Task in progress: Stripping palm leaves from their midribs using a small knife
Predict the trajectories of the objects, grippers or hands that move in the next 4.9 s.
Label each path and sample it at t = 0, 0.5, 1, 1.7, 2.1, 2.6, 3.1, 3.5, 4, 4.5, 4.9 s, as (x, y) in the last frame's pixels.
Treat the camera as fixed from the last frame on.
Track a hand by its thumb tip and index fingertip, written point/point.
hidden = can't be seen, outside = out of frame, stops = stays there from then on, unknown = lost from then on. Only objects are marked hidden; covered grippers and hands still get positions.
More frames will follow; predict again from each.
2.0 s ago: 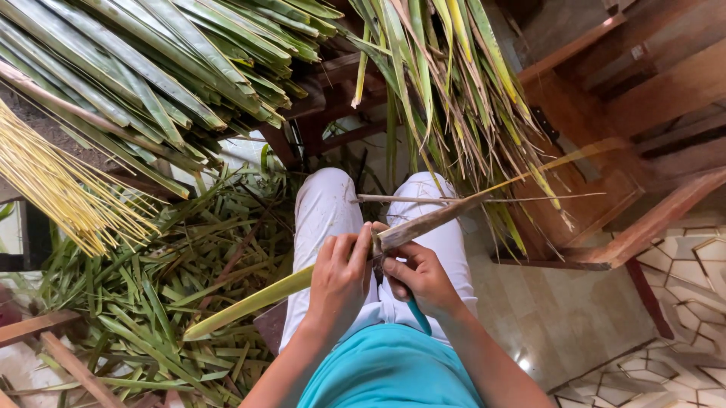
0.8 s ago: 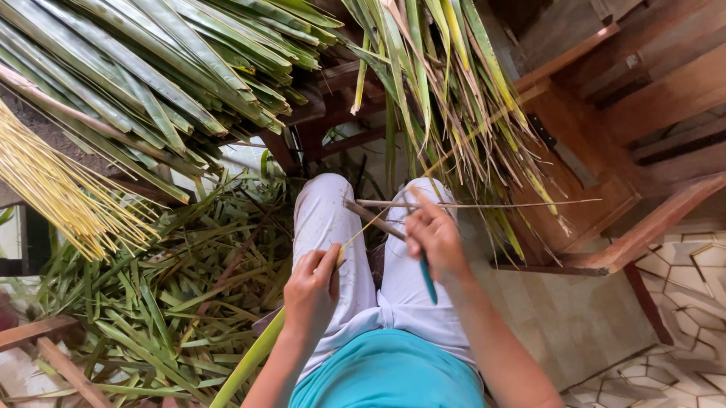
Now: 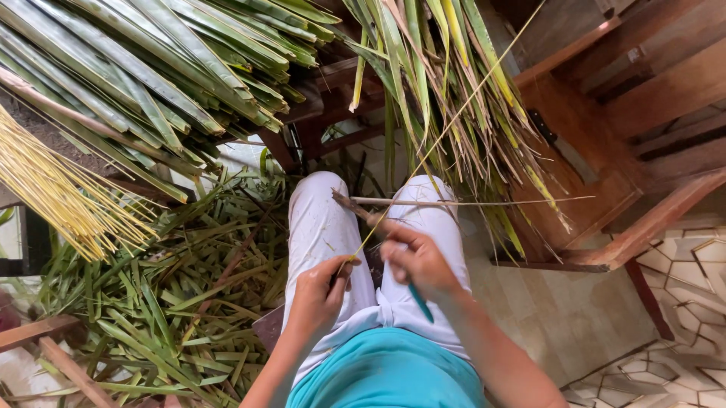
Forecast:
small knife with teal handle: (403, 273) (428, 247) (404, 283) (428, 254) (393, 292) (418, 264) (436, 248) (386, 296) (416, 272) (425, 259) (381, 299)
long green palm leaflet with midrib: (363, 246) (365, 245) (363, 249) (353, 257) (350, 253) (345, 253) (344, 261) (363, 250) (359, 249) (381, 227) (386, 226)
left hand: (345, 279)/(357, 264) (336, 285)/(346, 267) (344, 283)/(358, 269) (323, 303)/(332, 276) (335, 278)/(339, 247) (324, 285)/(326, 254) (316, 295)/(324, 266) (342, 282)/(349, 262) (330, 292)/(348, 273) (337, 283)/(352, 268) (351, 266)/(359, 261)
right hand: (385, 252)/(376, 221) (415, 219)/(405, 194) (384, 257)/(371, 230) (411, 221)/(402, 191) (372, 265)/(358, 242) (403, 228)/(395, 206) (427, 211)/(421, 187) (369, 278)/(357, 250) (401, 242)/(391, 214) (413, 223)/(409, 195) (361, 278)/(357, 240)

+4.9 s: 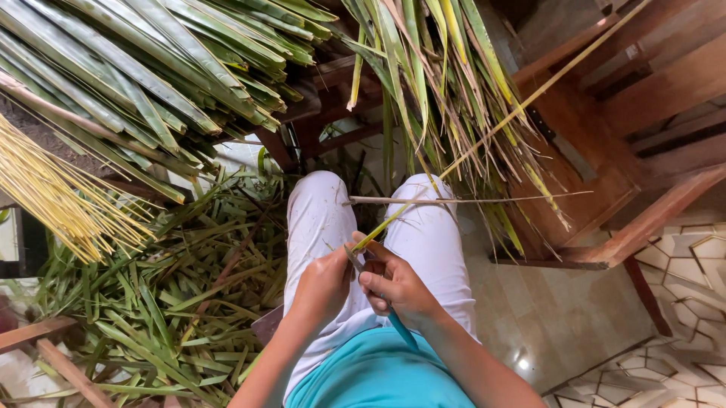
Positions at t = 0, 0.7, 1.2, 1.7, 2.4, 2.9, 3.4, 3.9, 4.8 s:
small knife with teal handle: (380, 297) (389, 284) (389, 275) (430, 243) (408, 270) (410, 273) (416, 272) (388, 287) (409, 284)
long green palm leaflet with midrib: (386, 224) (402, 231) (407, 227) (380, 238) (383, 224) (386, 216) (387, 223) (387, 209) (386, 222)
left hand: (350, 264)/(358, 259) (356, 265)/(359, 262) (358, 258)/(367, 241) (343, 283)/(350, 253) (349, 267)/(357, 240) (336, 283)/(342, 257) (344, 285)/(357, 265) (353, 264)/(355, 251) (349, 273)/(364, 283)
right hand: (361, 276)/(356, 239) (372, 263)/(365, 242) (376, 259)/(369, 263) (425, 218)/(423, 193) (395, 245)/(387, 216) (393, 252)/(386, 218) (400, 248)/(389, 220) (372, 273)/(357, 241) (390, 261)/(374, 235)

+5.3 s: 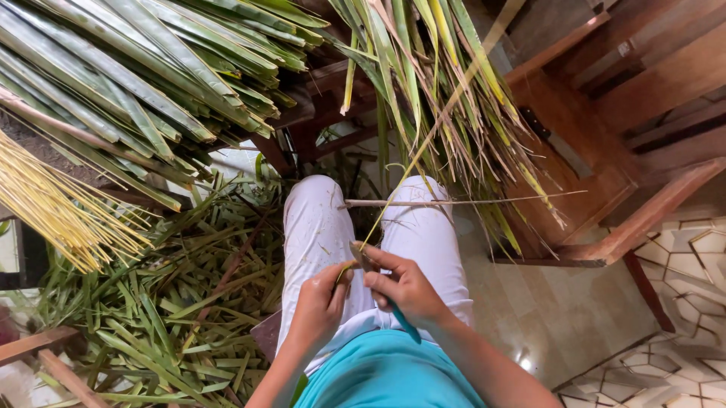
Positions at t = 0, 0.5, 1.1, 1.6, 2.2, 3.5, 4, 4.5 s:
small knife with teal handle: (387, 295) (443, 242) (429, 261) (407, 278) (406, 289) (377, 299) (385, 290) (388, 267)
long green palm leaflet with midrib: (382, 215) (395, 230) (394, 221) (387, 225) (386, 225) (433, 187) (446, 178) (449, 170)
left hand: (346, 281)/(356, 265) (329, 314)/(345, 305) (322, 293)/(328, 260) (327, 300)/(341, 268) (330, 300)/(345, 280) (347, 270)/(352, 255) (353, 275)/(356, 259) (354, 274)/(360, 242)
right hand: (368, 282)/(355, 250) (434, 214)/(428, 187) (417, 228)/(404, 201) (392, 255)/(380, 229) (388, 257)/(373, 232) (361, 279)/(353, 247) (368, 270)/(356, 241) (375, 265)/(367, 235)

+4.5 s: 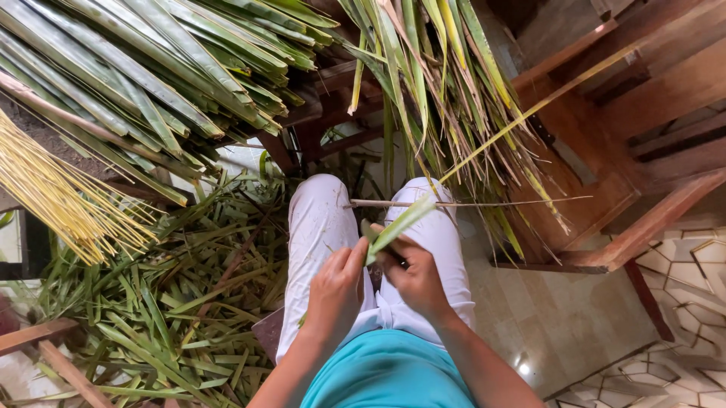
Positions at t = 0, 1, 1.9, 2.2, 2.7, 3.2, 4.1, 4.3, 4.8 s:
small knife with teal handle: (392, 263) (409, 262) (429, 246) (399, 280) (435, 249) (403, 282) (396, 269) (381, 288) (388, 294)
long green palm leaflet with midrib: (456, 168) (428, 170) (430, 173) (431, 155) (446, 167) (429, 166) (445, 147) (447, 146) (494, 160)
left hand: (359, 269)/(365, 237) (350, 273)/(354, 238) (349, 291)/(362, 272) (348, 286)/(359, 257) (338, 291)/(349, 262) (337, 288)/(350, 262) (342, 283)/(350, 286) (344, 275)/(352, 273) (347, 269)/(350, 267)
right hand: (380, 261)/(372, 231) (398, 235)/(388, 209) (416, 218)/(407, 192) (380, 260)/(366, 236) (424, 215)/(411, 193) (383, 256)/(364, 236) (388, 243)/(378, 215) (366, 273)/(360, 236) (369, 272)/(358, 246)

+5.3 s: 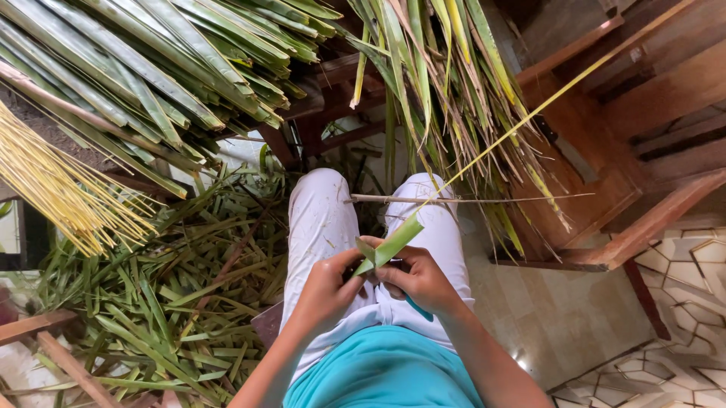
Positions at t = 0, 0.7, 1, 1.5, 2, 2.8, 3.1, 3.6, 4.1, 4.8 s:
small knife with teal handle: (395, 281) (416, 258) (398, 267) (406, 271) (412, 260) (398, 285) (414, 263) (411, 265) (434, 246) (480, 217)
long green palm leaflet with midrib: (501, 139) (456, 158) (466, 152) (496, 132) (472, 122) (457, 158) (491, 118) (482, 119) (456, 155) (505, 141)
left hand: (364, 277)/(373, 264) (352, 280)/(364, 249) (355, 265)/(362, 236) (358, 267)/(363, 256) (354, 270)/(364, 258) (348, 272)/(355, 243) (348, 274)/(354, 262) (348, 275)/(360, 275) (337, 283)/(348, 283) (326, 292)/(329, 298)
right hand: (380, 270)/(368, 243) (404, 238)/(394, 213) (384, 251)/(374, 219) (390, 251)/(378, 222) (396, 239)/(383, 216) (379, 259)/(366, 236) (398, 233)/(386, 206) (398, 243)/(381, 219) (426, 211)/(413, 188) (481, 182)/(471, 156)

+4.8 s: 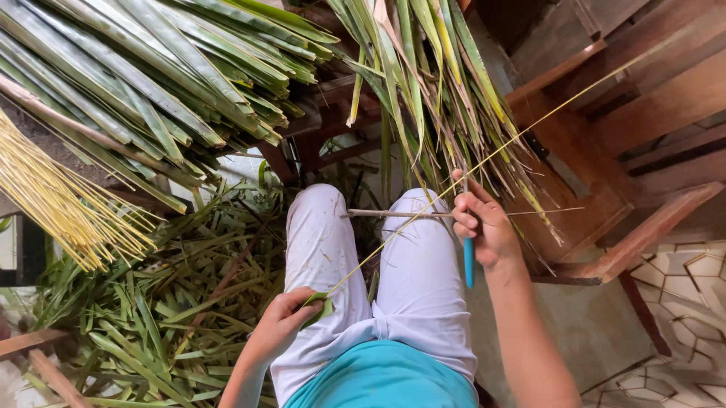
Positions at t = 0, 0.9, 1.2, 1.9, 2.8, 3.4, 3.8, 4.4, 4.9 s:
small knife with teal handle: (467, 231) (405, 281) (380, 309) (408, 284) (412, 251) (378, 284) (409, 251) (409, 253) (394, 294)
long green palm leaflet with midrib: (488, 159) (307, 137) (203, 289) (262, 332) (344, 288) (348, 263) (349, 270) (351, 278) (362, 268)
left hand: (318, 308)/(321, 315) (352, 251)/(355, 244) (354, 250)/(349, 245) (360, 270)/(358, 241) (346, 298)/(355, 292) (350, 265)/(358, 262) (347, 276)/(357, 278) (352, 289)/(360, 289) (359, 274)/(368, 280)
right hand: (467, 197)/(456, 173) (395, 255)/(390, 224) (373, 291)/(370, 260) (399, 260)/(391, 241) (402, 230)/(404, 189) (366, 267)/(362, 239) (400, 225)/(393, 201) (396, 231)/(387, 208) (376, 274)/(367, 251)

